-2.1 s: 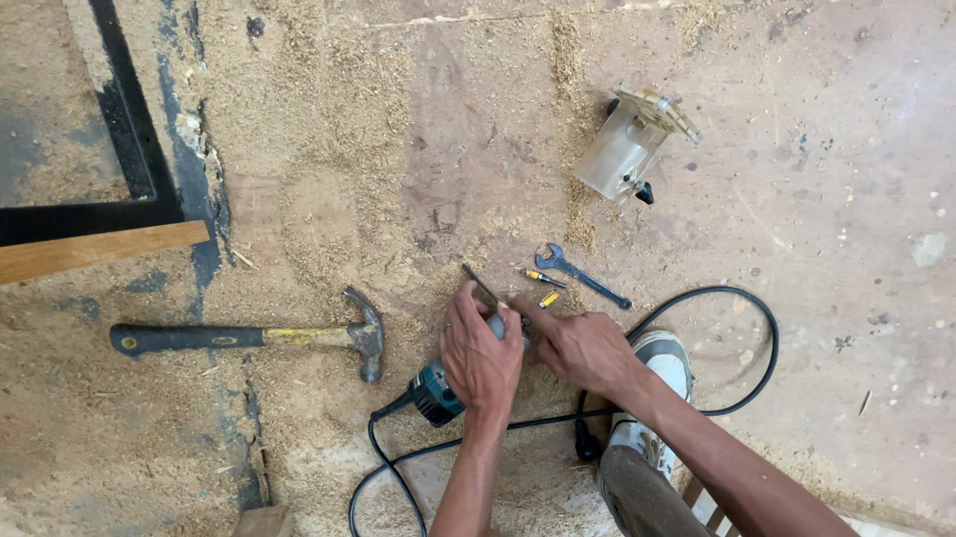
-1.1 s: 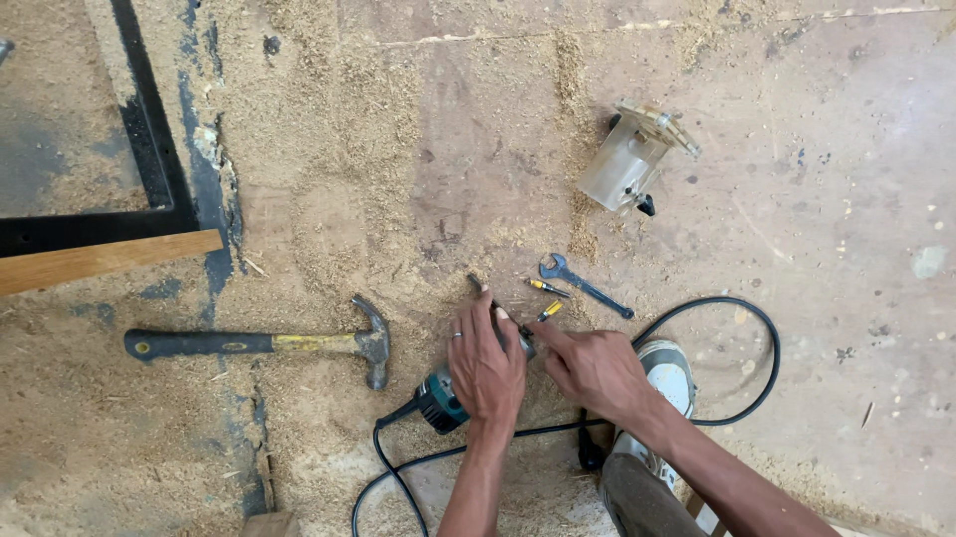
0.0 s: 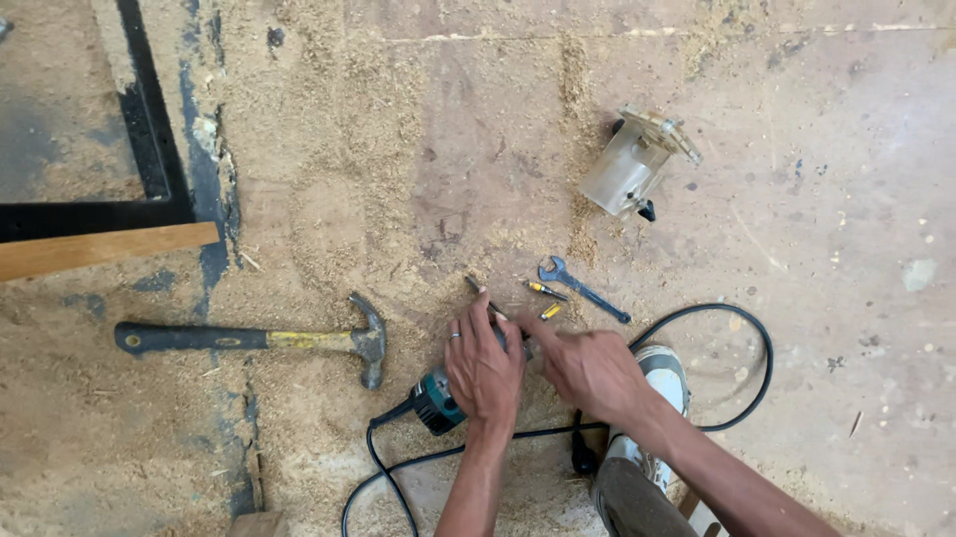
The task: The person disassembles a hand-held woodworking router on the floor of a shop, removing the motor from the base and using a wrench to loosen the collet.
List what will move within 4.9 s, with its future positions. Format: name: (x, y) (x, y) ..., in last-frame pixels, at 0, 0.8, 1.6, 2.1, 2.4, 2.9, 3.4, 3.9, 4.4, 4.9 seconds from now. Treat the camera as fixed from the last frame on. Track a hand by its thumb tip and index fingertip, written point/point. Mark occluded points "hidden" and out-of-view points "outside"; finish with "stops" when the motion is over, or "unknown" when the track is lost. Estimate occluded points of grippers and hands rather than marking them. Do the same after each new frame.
blue open-end wrench: (581, 289) (582, 297) (562, 361) (538, 339) (517, 311) (508, 314) (552, 290) (545, 344) (533, 323) (531, 313)
right hand: (555, 356)/(521, 322) (598, 326)/(607, 309) (571, 384)/(567, 366) (512, 337)/(510, 326) (493, 277)/(512, 312) (482, 297)/(502, 308) (541, 273)/(555, 282) (555, 335)/(550, 348) (509, 316)/(528, 331) (500, 286)/(493, 328)

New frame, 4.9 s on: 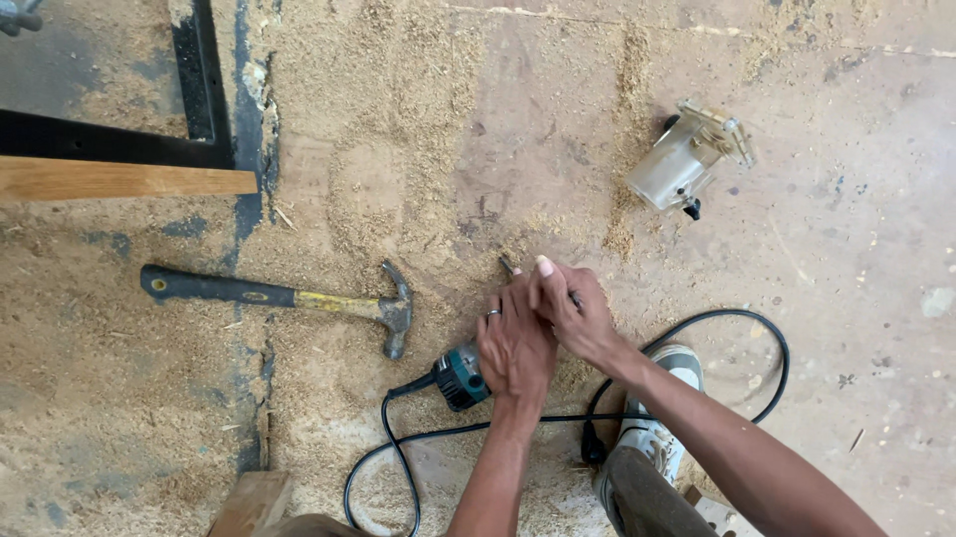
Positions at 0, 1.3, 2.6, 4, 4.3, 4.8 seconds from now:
blue open-end wrench: (571, 298) (532, 316) hidden hidden hidden hidden
left hand: (540, 310)/(520, 281) (533, 306)/(509, 286) (519, 333)/(522, 310) stops
right hand: (541, 268)/(528, 310) (487, 237)/(495, 279) (490, 242)/(499, 280) (491, 230)/(503, 264) stops

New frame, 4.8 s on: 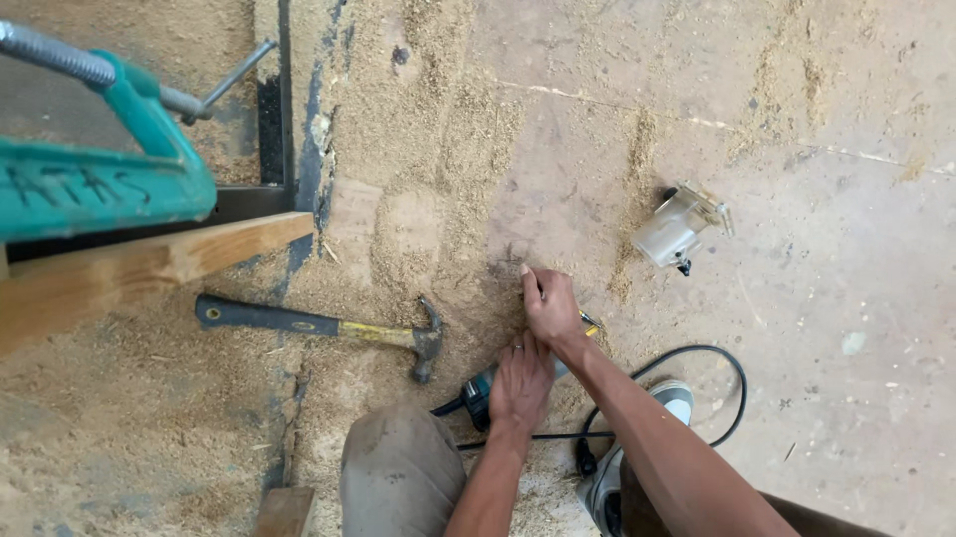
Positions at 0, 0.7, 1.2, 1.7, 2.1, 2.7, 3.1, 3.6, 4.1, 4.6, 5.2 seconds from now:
teal and silver trim router motor: (490, 391) (490, 393) (492, 384) (490, 390) (483, 381) (498, 392) (496, 393) (501, 382) (506, 368) (564, 485) outside
clear plastic router base: (677, 227) (677, 227) (677, 227) (677, 227) (677, 227) (677, 227) (677, 227) (677, 227) (679, 218) (692, 221) (676, 509)
blue open-end wrench: hidden hidden hidden hidden hidden hidden (531, 270) (591, 260) (592, 272) stops
thin dark flat wrench: hidden hidden hidden hidden hidden (535, 311) (541, 302) (548, 289) (555, 276) stops
left hand: (541, 363)/(542, 346) (544, 356)/(543, 346) (542, 358)/(543, 343) (547, 359)/(547, 338) (538, 347)/(538, 330) (543, 365)/(544, 332) (545, 364)/(541, 336) (538, 362)/(540, 337) (540, 379)/(519, 333) (608, 505)/(566, 456) outside/(518, 511)
right hand: (524, 273)/(526, 300) (519, 271)/(522, 298) (518, 276)/(519, 305) (521, 268)/(525, 295) (521, 256)/(525, 286) (544, 260)/(540, 286) (524, 281)/(535, 290) (542, 262)/(545, 254) (691, 239)/(697, 259) (724, 303)/(727, 226) outside

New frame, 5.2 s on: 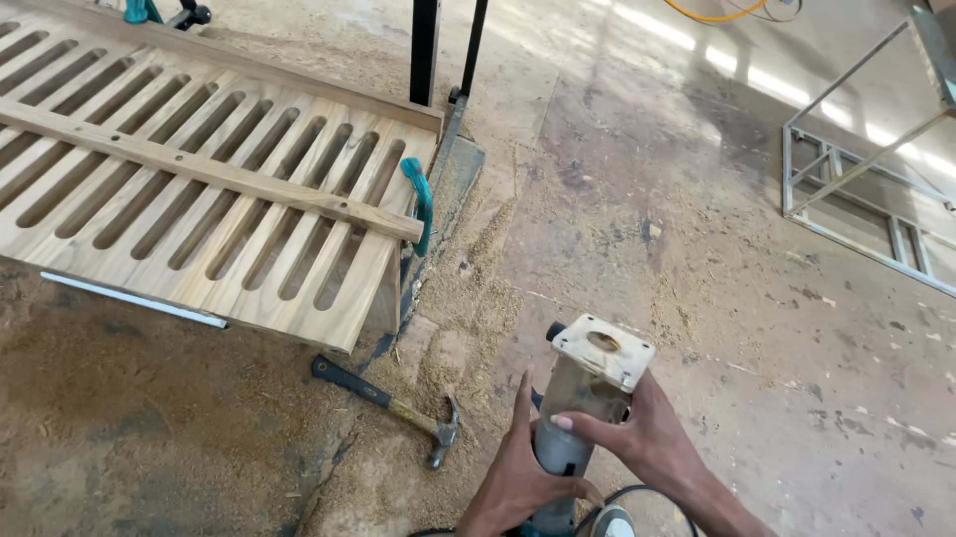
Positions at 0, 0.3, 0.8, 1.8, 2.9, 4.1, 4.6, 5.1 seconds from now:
teal and silver trim router motor: (557, 465) (550, 464) (521, 467) (505, 459) (507, 448) (499, 470) (509, 478) (506, 474)
clear plastic router base: (592, 382) (563, 381) (523, 375) (464, 372) (472, 386) (480, 411) (502, 422) (503, 421)
left hand: (600, 485)/(524, 367) (569, 467)/(521, 375) (510, 416)/(519, 392) (463, 416)/(508, 389) (460, 408)/(523, 409) (477, 442)/(512, 436) (506, 469)/(518, 422) (502, 471)/(502, 418)
right hand: (558, 418)/(596, 347) (535, 417)/(569, 365) (585, 371)/(555, 403) (501, 519)/(504, 462) (516, 473)/(529, 440) (540, 475)/(534, 434) (541, 440)/(554, 489) (535, 454)/(551, 496)

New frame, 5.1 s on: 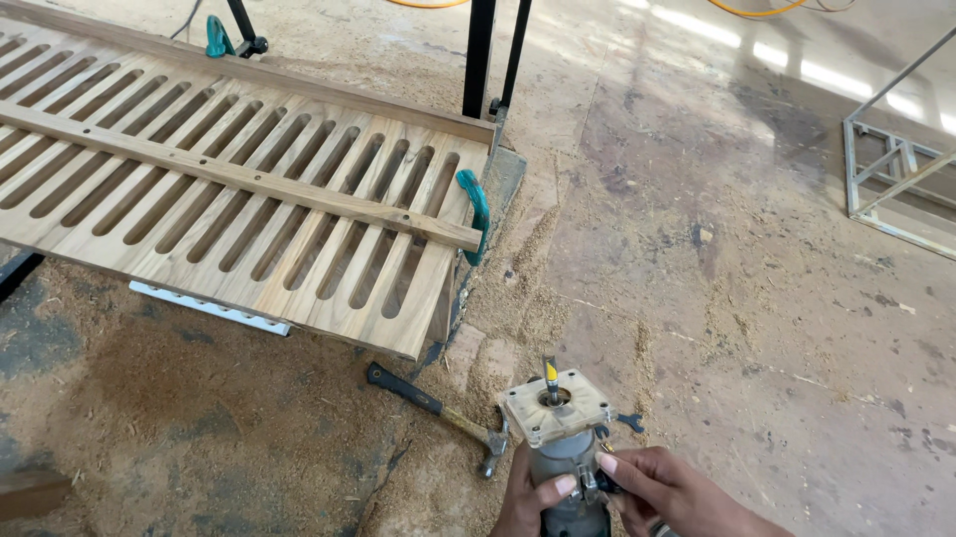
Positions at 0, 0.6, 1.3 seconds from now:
left hand: (567, 481)/(562, 427) (550, 449)/(598, 457) (548, 448)/(589, 446)
right hand: (600, 465)/(618, 509) (597, 493)/(607, 480) (593, 497)/(594, 452)

